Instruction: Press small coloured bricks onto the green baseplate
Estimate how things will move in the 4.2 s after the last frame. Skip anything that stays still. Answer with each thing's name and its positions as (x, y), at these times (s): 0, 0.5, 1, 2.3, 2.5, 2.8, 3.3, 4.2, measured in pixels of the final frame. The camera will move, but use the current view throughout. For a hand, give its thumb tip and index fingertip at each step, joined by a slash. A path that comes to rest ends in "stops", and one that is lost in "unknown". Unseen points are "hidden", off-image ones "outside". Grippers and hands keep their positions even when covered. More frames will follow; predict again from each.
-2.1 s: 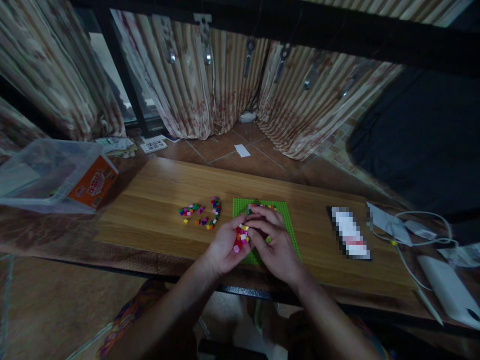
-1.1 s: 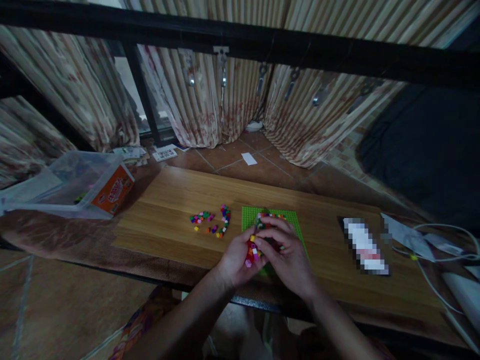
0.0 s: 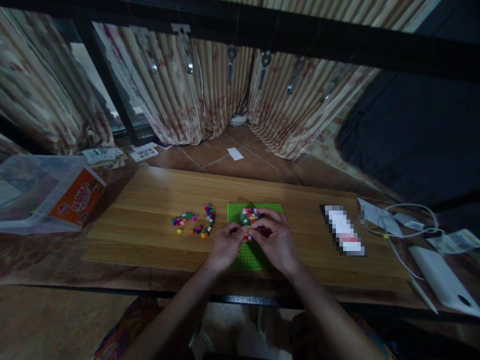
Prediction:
left hand: (249, 226)/(244, 236) (250, 227)/(244, 237) (248, 226)/(243, 235) (240, 231)/(239, 237) (245, 234)/(241, 241) (247, 234)/(242, 241) (248, 232)/(242, 240) (250, 231)/(243, 241)
right hand: (251, 229)/(250, 230) (256, 225)/(258, 215) (257, 224)/(256, 217) (259, 236)/(251, 236) (253, 238)/(246, 239) (249, 235)/(244, 236) (251, 236)/(245, 233) (249, 229)/(254, 218)

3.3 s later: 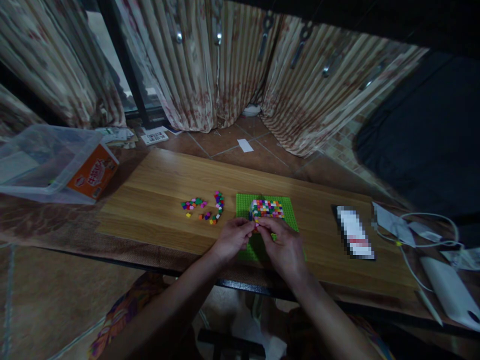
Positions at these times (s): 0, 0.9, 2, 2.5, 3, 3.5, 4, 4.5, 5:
handful of small coloured bricks: hidden hidden (248, 221) (238, 229) hidden hidden hidden (247, 220) (252, 225)
left hand: (258, 223)/(251, 230) (260, 221)/(251, 230) (247, 206)/(258, 205) (246, 216)/(244, 219) (266, 222)/(255, 227) (266, 221)/(257, 225) (269, 221)/(254, 227) (242, 202)/(260, 203) (252, 208)/(268, 204)
right hand: (261, 226)/(255, 223) (259, 220)/(264, 210) (248, 237)/(241, 234) (267, 228)/(262, 229) (262, 224)/(264, 226) (266, 225)/(263, 227) (270, 229)/(262, 229) (269, 233)/(263, 228) (259, 235)/(253, 233)

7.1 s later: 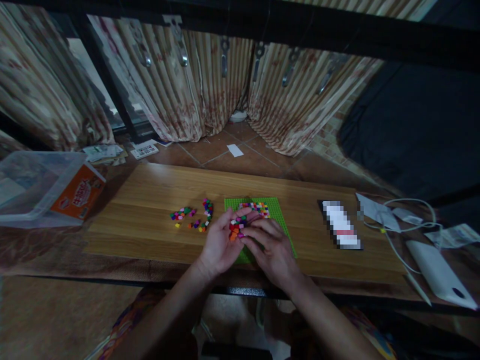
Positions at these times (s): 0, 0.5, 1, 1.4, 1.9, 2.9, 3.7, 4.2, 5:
small pink brick: (241, 236) (255, 228) hidden hidden hidden hidden hidden hidden hidden
left hand: (232, 208)/(250, 210) (252, 222)/(250, 233) (257, 247)/(249, 261) (237, 221)/(231, 230) (240, 221)/(234, 230) (255, 225)/(250, 234) (258, 228)/(252, 238) (258, 230)/(252, 246) (252, 224)/(253, 233)
right hand: (244, 239)/(238, 234) (257, 233)/(252, 227) (253, 255)/(247, 251) (272, 231)/(267, 228) (257, 227)/(257, 225) (260, 236)/(255, 227) (258, 238)/(253, 231) (258, 237)/(252, 233) (260, 226)/(260, 223)

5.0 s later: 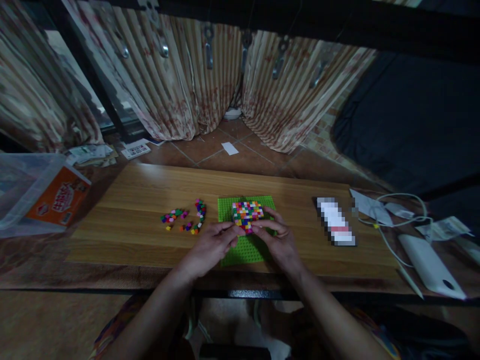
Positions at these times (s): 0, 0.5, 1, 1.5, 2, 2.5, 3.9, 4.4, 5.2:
handful of small coloured bricks: hidden (225, 236) (234, 233) (239, 240) (230, 236) (222, 233) (219, 232) (224, 236) hidden
left hand: (244, 226)/(246, 235) (236, 220)/(239, 228) (234, 215)/(248, 215) (243, 221)/(250, 224) (255, 235)/(251, 243) (233, 220)/(232, 227) (230, 217)/(230, 227) (236, 221)/(236, 231) (258, 226)/(252, 241)
right hand: (254, 227)/(254, 224) (251, 227)/(254, 222) (254, 237)/(248, 229) (254, 233)/(249, 231) (258, 237)/(254, 241) (270, 227)/(262, 220) (256, 227)/(256, 226) (254, 228)/(258, 224) (255, 238)/(250, 233)

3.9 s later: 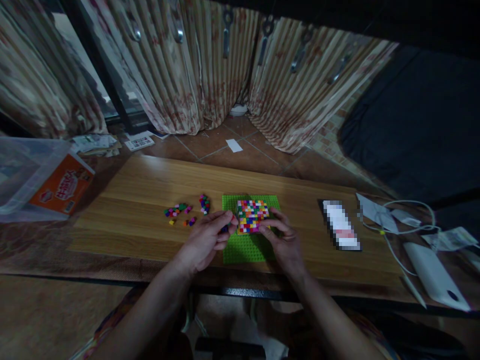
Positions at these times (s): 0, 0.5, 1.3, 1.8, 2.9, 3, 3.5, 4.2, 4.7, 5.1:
handful of small coloured bricks: (224, 229) (230, 233) hidden hidden hidden hidden (227, 229) (245, 236) (229, 229) (225, 229)
left hand: (237, 214)/(236, 224) (243, 218)/(242, 229) (265, 225)/(258, 240) (256, 219)/(259, 234) (238, 212)/(241, 224) (238, 212)/(241, 224) (235, 209)/(244, 220) (247, 216)/(258, 217) (236, 214)/(247, 216) (234, 213)/(240, 215)
right hand: (261, 226)/(261, 225) (259, 227)/(263, 223) (261, 237)/(256, 231) (278, 229)/(268, 223) (268, 227)/(264, 226) (272, 223)/(270, 222) (263, 218)/(267, 219) (259, 235)/(253, 223) (280, 224)/(277, 221) (275, 227)/(268, 226)

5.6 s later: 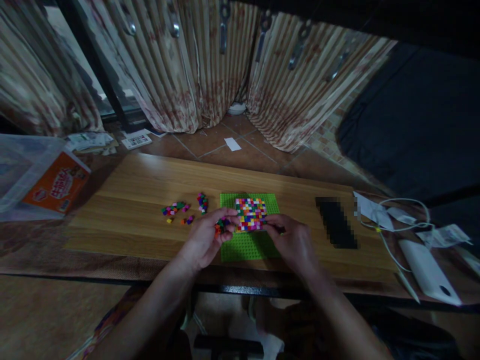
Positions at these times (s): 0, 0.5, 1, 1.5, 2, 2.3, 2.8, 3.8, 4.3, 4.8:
handful of small coloured bricks: (221, 226) (222, 226) (237, 229) (246, 236) (248, 237) (223, 228) (222, 228) (222, 230) (224, 229) (219, 228)
small dark green brick: hidden hidden hidden hidden hidden (272, 224) (266, 223) (272, 224) (267, 222) (261, 219)
left hand: (229, 211)/(236, 214) (230, 210)/(237, 213) (239, 209)/(254, 211) (248, 214)/(264, 217) (251, 219)/(263, 221) (233, 213)/(241, 213) (233, 214)/(239, 215) (232, 214)/(239, 215) (231, 210)/(240, 215) (228, 210)/(235, 214)
right hand: (267, 224)/(264, 222) (264, 219)/(266, 224) (271, 220)/(267, 220) (257, 233)/(254, 235) (270, 229)/(265, 230) (277, 223)/(274, 224) (269, 223)/(268, 223) (276, 219)/(275, 221) (271, 226)/(267, 227) (265, 221)/(262, 220)

